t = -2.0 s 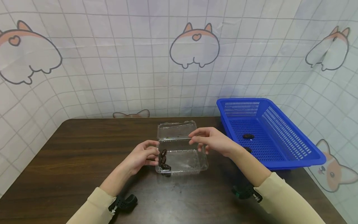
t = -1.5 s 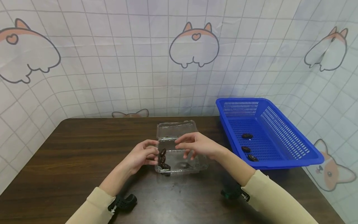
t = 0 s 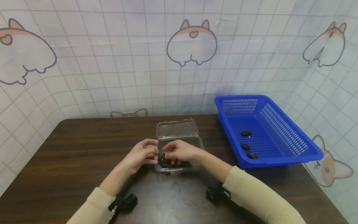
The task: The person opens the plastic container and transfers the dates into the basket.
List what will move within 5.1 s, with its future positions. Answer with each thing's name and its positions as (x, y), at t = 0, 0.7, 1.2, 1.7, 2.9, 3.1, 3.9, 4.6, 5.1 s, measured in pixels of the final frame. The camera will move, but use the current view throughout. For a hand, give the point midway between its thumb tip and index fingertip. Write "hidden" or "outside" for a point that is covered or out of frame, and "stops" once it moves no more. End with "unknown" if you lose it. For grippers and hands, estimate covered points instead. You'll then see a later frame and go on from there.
dark brown date: (162, 154) (163, 157) (163, 157) (163, 157) (175, 148) (179, 146) (196, 136) (210, 128) (220, 124)
right hand: (164, 152) (164, 157) (164, 157) (163, 156) (176, 145) (179, 144) (197, 134) (211, 126) (220, 123)

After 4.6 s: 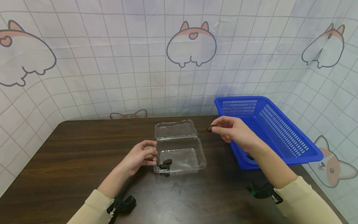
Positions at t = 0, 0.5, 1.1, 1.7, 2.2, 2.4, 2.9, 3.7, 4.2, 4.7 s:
dark brown date: (210, 129) (220, 125) (233, 124) (244, 127) (247, 154) stops
right hand: (210, 127) (220, 124) (233, 123) (242, 125) (243, 125) (238, 124) (224, 123) (202, 131) (188, 141) (177, 148)

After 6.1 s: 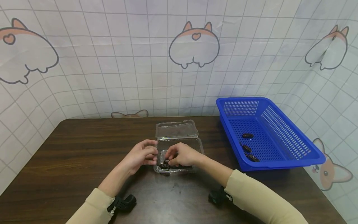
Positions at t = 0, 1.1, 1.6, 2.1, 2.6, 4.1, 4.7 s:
dark brown date: (167, 162) (169, 154) (177, 148) (186, 140) (199, 135) (238, 126) (245, 148)
right hand: (168, 160) (170, 153) (177, 147) (186, 140) (198, 135) (235, 126) (241, 129)

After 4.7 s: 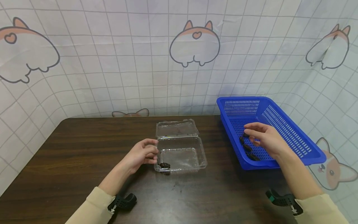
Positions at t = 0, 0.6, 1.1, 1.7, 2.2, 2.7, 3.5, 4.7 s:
dark brown date: (164, 166) (164, 166) (164, 166) (164, 166) (164, 166) (164, 166) (164, 163) (176, 148)
right hand: (241, 128) (227, 129) (205, 132) (176, 148) (170, 157) (167, 161) (166, 163) (177, 148)

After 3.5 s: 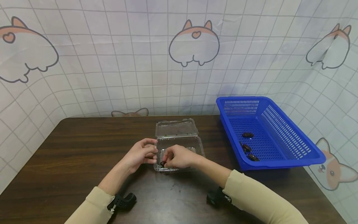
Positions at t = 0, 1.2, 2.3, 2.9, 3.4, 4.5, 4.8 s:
dark brown date: (163, 163) (175, 148) (218, 128) (241, 128) (241, 144) stops
right hand: (165, 162) (176, 148) (218, 129) (240, 128) (245, 131) (193, 142) (180, 150)

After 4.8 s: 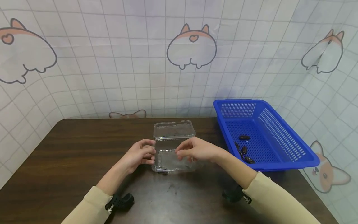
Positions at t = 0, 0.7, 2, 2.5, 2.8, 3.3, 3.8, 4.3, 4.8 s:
dark brown date: (163, 172) (163, 172) (163, 171) (162, 167) (166, 162) (178, 149) (194, 141) (213, 130) (238, 135)
right hand: (176, 152) (165, 162) (163, 167) (164, 166) (166, 159) (177, 146) (192, 137) (211, 129) (233, 130)

